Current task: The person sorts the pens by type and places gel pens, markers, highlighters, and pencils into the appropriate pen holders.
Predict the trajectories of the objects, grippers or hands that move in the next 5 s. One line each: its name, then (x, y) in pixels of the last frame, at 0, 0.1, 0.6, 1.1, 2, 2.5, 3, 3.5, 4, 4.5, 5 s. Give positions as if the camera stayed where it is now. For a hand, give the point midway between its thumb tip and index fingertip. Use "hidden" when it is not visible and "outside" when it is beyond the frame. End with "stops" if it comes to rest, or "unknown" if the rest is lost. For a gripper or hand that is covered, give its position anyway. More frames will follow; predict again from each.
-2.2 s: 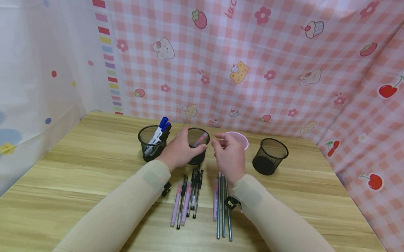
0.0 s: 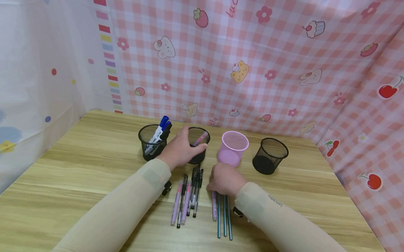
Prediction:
pink highlighter: (214, 200) (214, 200) (214, 199) (214, 200) (213, 200) (210, 185) (212, 163) (216, 148) (219, 134) (218, 133) (215, 136)
right hand: (208, 184) (209, 184) (209, 186) (209, 185) (208, 185) (208, 167) (216, 146) (226, 133) (233, 125) (230, 125) (226, 128)

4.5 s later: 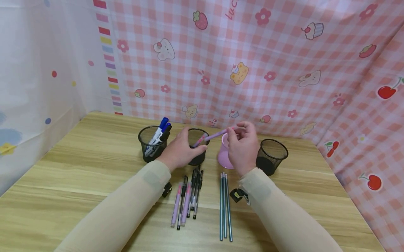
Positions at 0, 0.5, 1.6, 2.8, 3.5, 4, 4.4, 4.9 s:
pink highlighter: (218, 134) (215, 137) (208, 141) (203, 143) stops
right hand: (229, 126) (226, 129) (217, 134) (210, 139) (209, 141) (201, 151) (191, 178) (187, 195)

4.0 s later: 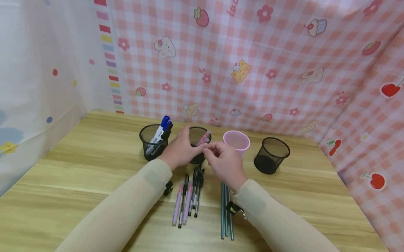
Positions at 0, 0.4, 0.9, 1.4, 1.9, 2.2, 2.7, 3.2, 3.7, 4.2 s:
pink highlighter: (187, 204) (187, 204) (187, 204) (187, 204) (187, 204) (187, 204) (188, 203) (193, 206) (194, 206) (196, 209)
right hand: (202, 150) (192, 177) (188, 193) (188, 197) (186, 197) (186, 196) (186, 193) (188, 193) (193, 191) (194, 191)

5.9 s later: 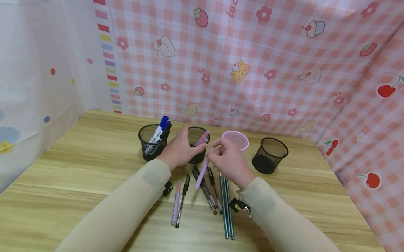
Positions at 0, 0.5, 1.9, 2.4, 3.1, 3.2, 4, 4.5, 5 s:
pink highlighter: (204, 169) (210, 153) (219, 133) (217, 135) (213, 137) (212, 137) (201, 141) stops
right hand: (207, 151) (220, 135) (233, 127) (229, 128) (225, 130) (224, 131) (217, 135) (214, 137) (202, 159)

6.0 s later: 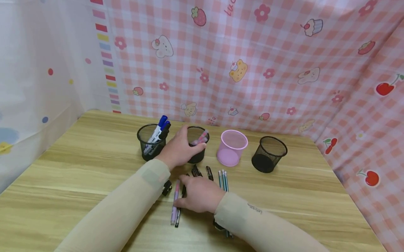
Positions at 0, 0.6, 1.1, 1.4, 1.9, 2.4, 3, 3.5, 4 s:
pink highlighter: (175, 203) (177, 204) (185, 206) (189, 207) (191, 209) (193, 209) (197, 201) (208, 168) (214, 143)
black gel pen: (181, 202) (181, 202) (188, 205) (192, 206) (194, 205) (196, 205) stops
right hand: (177, 188) (176, 189) (183, 196) (186, 194) (189, 193) (191, 191) (196, 180) (212, 152) (228, 131)

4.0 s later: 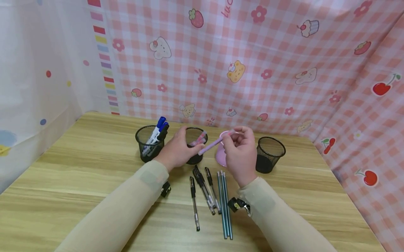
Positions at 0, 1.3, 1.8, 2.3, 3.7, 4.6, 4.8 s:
pink highlighter: (212, 144) (208, 139) (207, 140) (198, 140) stops
right hand: (226, 132) (219, 133) (216, 134) (212, 136) (226, 132) (226, 139) (226, 140)

